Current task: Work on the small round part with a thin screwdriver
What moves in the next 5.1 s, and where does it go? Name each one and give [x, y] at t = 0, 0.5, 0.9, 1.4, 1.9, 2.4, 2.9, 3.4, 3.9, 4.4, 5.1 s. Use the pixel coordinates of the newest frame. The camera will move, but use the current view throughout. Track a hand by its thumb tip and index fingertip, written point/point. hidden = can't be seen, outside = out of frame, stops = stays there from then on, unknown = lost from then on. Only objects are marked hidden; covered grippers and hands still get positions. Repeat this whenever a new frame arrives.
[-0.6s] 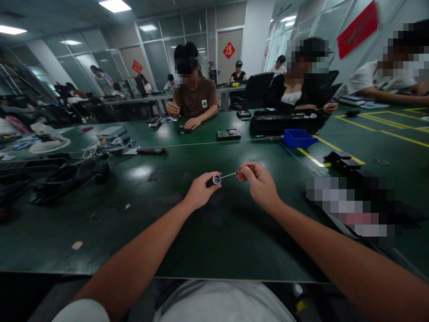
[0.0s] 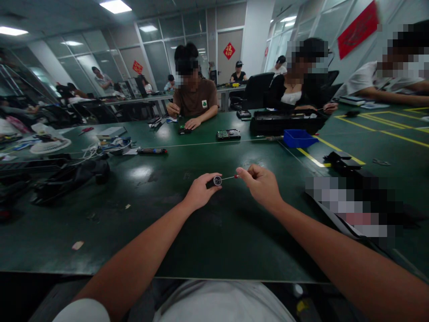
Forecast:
small black cylindrical part with silver rim: [215, 182] [216, 183] [214, 181] [215, 181] [214, 180] [213, 180] [213, 181] [213, 181] [214, 181] [213, 180] [205, 172]
thin red-handled screwdriver: [235, 176] [235, 177] [234, 174] [237, 173] [234, 175] [235, 173] [233, 175] [234, 175] [236, 173] [237, 175] [238, 167]
left hand: [219, 187]/[222, 176] [220, 188]/[223, 178] [218, 186]/[222, 175] [219, 186]/[222, 175] [218, 186]/[220, 174] [218, 185]/[220, 173] [217, 185]/[220, 173] [217, 185]/[220, 173] [218, 186]/[220, 174] [217, 185]/[218, 175] [216, 173]/[213, 174]
right hand: [238, 169]/[248, 182] [240, 169]/[236, 177] [243, 166]/[240, 168] [246, 162]/[244, 167] [239, 168]/[238, 170] [239, 170]/[237, 170] [238, 169]/[237, 170] [238, 170]/[236, 171] [243, 168]/[241, 169] [241, 169]/[239, 171] [245, 166]/[241, 164]

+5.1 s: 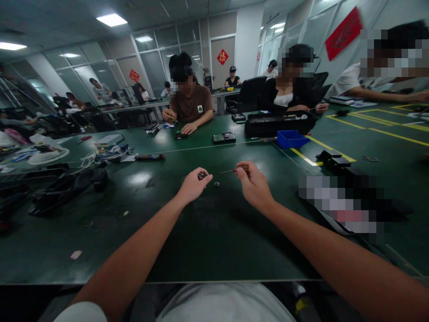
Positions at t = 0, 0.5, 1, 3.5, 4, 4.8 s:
small black cylindrical part with silver rim: [202, 176] [214, 181] [169, 173] hidden [22, 230] [50, 216]
thin red-handled screwdriver: [233, 170] [232, 171] [231, 172] [228, 177] stops
left hand: [212, 176]/[209, 178] [220, 186]/[216, 184] [173, 165]/[175, 166] unknown

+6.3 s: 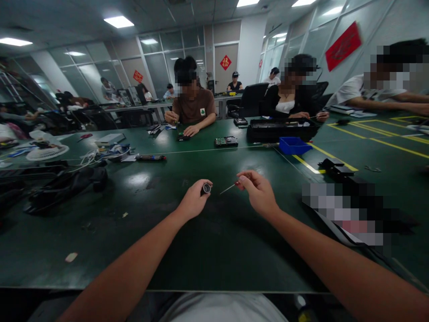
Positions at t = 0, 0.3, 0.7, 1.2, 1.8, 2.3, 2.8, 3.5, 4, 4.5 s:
right hand: [240, 176]/[237, 177] [236, 178]/[234, 176] [233, 182]/[236, 187] [237, 179]/[233, 183] [244, 171]/[241, 175] [239, 173]/[237, 176] [237, 174]/[235, 179] [232, 179]/[238, 188] [237, 176]/[235, 179] [244, 169]/[242, 175]

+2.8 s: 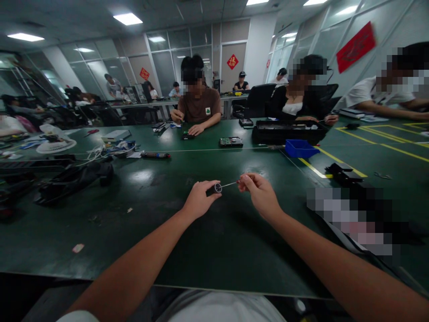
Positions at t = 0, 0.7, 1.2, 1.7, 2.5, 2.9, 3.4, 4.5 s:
right hand: [242, 175]/[240, 180] [237, 180]/[242, 189] [242, 176]/[240, 179] [249, 170]/[246, 176] [241, 176]/[239, 178] stops

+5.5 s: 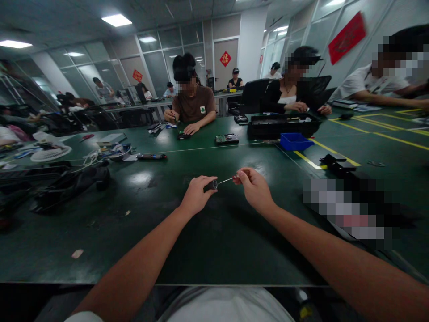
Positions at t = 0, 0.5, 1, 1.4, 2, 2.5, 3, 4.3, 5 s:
small black cylindrical part with silver rim: [212, 185] [212, 184] [212, 185] [213, 186] [213, 185] [213, 186] [212, 186] [214, 189] [205, 179]
left hand: [214, 190]/[218, 178] [214, 189]/[217, 177] [215, 190]/[218, 178] [216, 191]/[219, 180] [216, 190]/[218, 177] [217, 192]/[219, 180] [216, 192]/[218, 180] [217, 194]/[219, 182] [210, 182]/[211, 174]

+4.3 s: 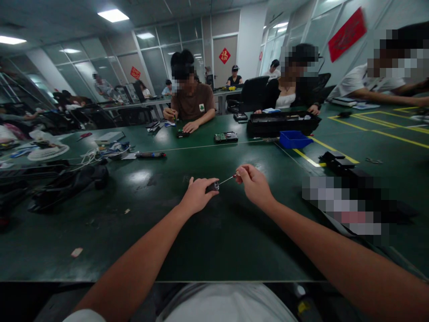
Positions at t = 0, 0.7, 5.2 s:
small black cylindrical part with silver rim: [213, 187] [205, 177] hidden
left hand: [216, 192]/[219, 180] [210, 180]/[210, 172] unknown

